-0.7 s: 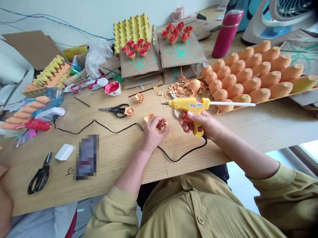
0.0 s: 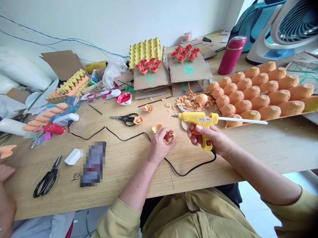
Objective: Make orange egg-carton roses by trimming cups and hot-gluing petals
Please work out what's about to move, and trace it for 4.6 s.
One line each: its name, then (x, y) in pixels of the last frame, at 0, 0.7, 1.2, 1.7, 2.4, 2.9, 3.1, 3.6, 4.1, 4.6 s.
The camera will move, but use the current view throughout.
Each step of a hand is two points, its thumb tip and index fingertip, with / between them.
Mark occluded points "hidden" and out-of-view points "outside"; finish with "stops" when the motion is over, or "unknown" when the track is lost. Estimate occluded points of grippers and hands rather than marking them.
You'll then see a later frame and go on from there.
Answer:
yellow hot glue gun: (201, 121) (196, 124) (195, 125) (198, 124) (191, 129) stops
small orange rolled rosebud: (170, 136) (171, 135) (172, 135) (169, 136) (176, 140) stops
left hand: (172, 136)/(173, 134) (176, 137)/(175, 134) (175, 137)/(175, 134) (172, 137)/(172, 134) (179, 141)/(179, 140) stops
right hand: (195, 127)/(191, 132) (190, 131)/(188, 134) (189, 133)/(186, 135) (193, 130)/(189, 136) (180, 138)/(181, 137) stops

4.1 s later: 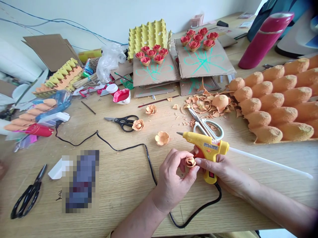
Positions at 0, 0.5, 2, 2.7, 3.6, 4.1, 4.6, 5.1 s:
small orange rolled rosebud: (190, 161) (190, 163) (189, 162) (189, 162) (189, 162) (189, 163) (189, 162) (157, 147)
left hand: (194, 164)/(194, 161) (194, 165)/(194, 165) (193, 163)/(193, 161) (193, 163)/(193, 163) (193, 163)/(193, 163) (194, 164)/(193, 163) (194, 166)/(192, 160) (159, 150)/(158, 146)

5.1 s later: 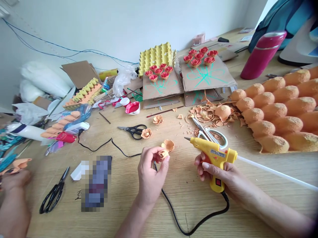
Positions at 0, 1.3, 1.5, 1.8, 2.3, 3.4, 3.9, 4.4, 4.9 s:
yellow hot glue gun: (215, 153) (205, 143) (209, 144) (211, 143) (208, 143) (205, 147) (203, 147) stops
small orange rolled rosebud: (163, 153) (156, 152) (156, 145) (157, 144) hidden (157, 143) stops
orange egg-carton petal cup: (168, 145) (168, 145) (168, 145) (168, 145) (169, 146) (181, 161) (181, 160) (180, 158) (179, 157)
orange egg-carton petal cup: (168, 146) (168, 146) (168, 146) (168, 146) (169, 148) (181, 162) (181, 161) (180, 160) (180, 159)
left hand: (165, 157)/(164, 153) (158, 155)/(158, 153) (156, 147)/(158, 145) (156, 147)/(160, 140) (171, 153)/(169, 139) (180, 168)/(181, 157) (181, 167)/(181, 159) (176, 165)/(181, 160) (174, 161)/(178, 164)
right hand: (203, 164)/(200, 163) (193, 151)/(193, 151) (197, 152)/(196, 152) (198, 151)/(198, 151) (196, 151)/(196, 151) (192, 153)/(194, 156) (190, 154)/(190, 155) (189, 159)/(191, 159) (188, 157)/(191, 158)

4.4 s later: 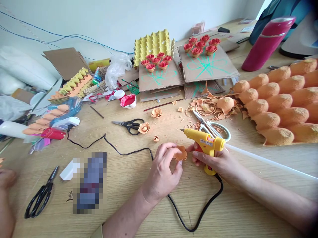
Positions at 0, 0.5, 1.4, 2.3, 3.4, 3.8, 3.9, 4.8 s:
yellow hot glue gun: (206, 142) (205, 143) (209, 145) (213, 160) (212, 163) stops
orange egg-carton petal cup: (181, 153) (180, 152) (170, 143) (165, 140) stops
left hand: (176, 161)/(182, 155) (175, 157)/(180, 159) (165, 146)/(165, 145) (163, 147)/(161, 147) (165, 147)/(164, 149) (165, 146)/(164, 149) (165, 146)/(163, 149) (163, 146)/(160, 148)
right hand: (193, 154)/(193, 153) (192, 152)/(193, 153) (193, 152)/(194, 155) (196, 169)/(198, 170) (193, 170)/(201, 170) (194, 169)/(197, 171) (194, 168)/(197, 170) (194, 169)/(205, 174)

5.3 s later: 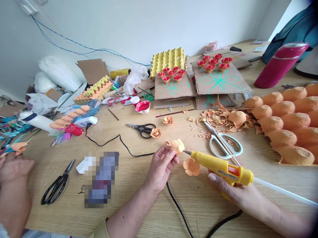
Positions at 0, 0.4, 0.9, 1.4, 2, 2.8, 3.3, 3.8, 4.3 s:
left hand: (176, 151)/(172, 151) (175, 151)/(172, 150) (176, 151)/(173, 151) (176, 151)/(174, 151) (176, 151)/(175, 152) (176, 152)/(177, 153) (177, 151)/(177, 155) (178, 152)/(176, 156) (178, 152)/(175, 157)

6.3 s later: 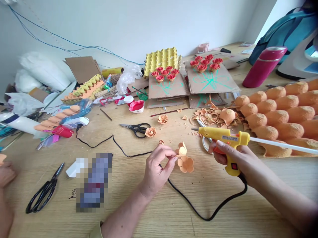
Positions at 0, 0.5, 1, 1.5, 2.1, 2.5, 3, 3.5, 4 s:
yellow hot glue gun: (228, 140) (221, 132) (215, 134) (212, 136) stops
orange egg-carton petal cup: (182, 150) (177, 148) (178, 149) (180, 152) (183, 154) (187, 158) (215, 142) (201, 154) (193, 163)
left hand: (175, 156)/(178, 159) (170, 155)/(172, 158) (171, 155)/(172, 158) (174, 159)/(178, 161) (176, 162)/(180, 162) (182, 170)/(189, 168) (193, 174)/(188, 154) (187, 170)/(186, 150) (192, 173)/(188, 156)
right hand: (215, 142)/(212, 152) (222, 143)/(224, 144) (220, 141)/(221, 135) (219, 143)/(223, 140) (213, 151)/(214, 156) (192, 161)/(206, 173) (219, 144)/(225, 156) (206, 155)/(219, 168) (198, 164)/(210, 178)

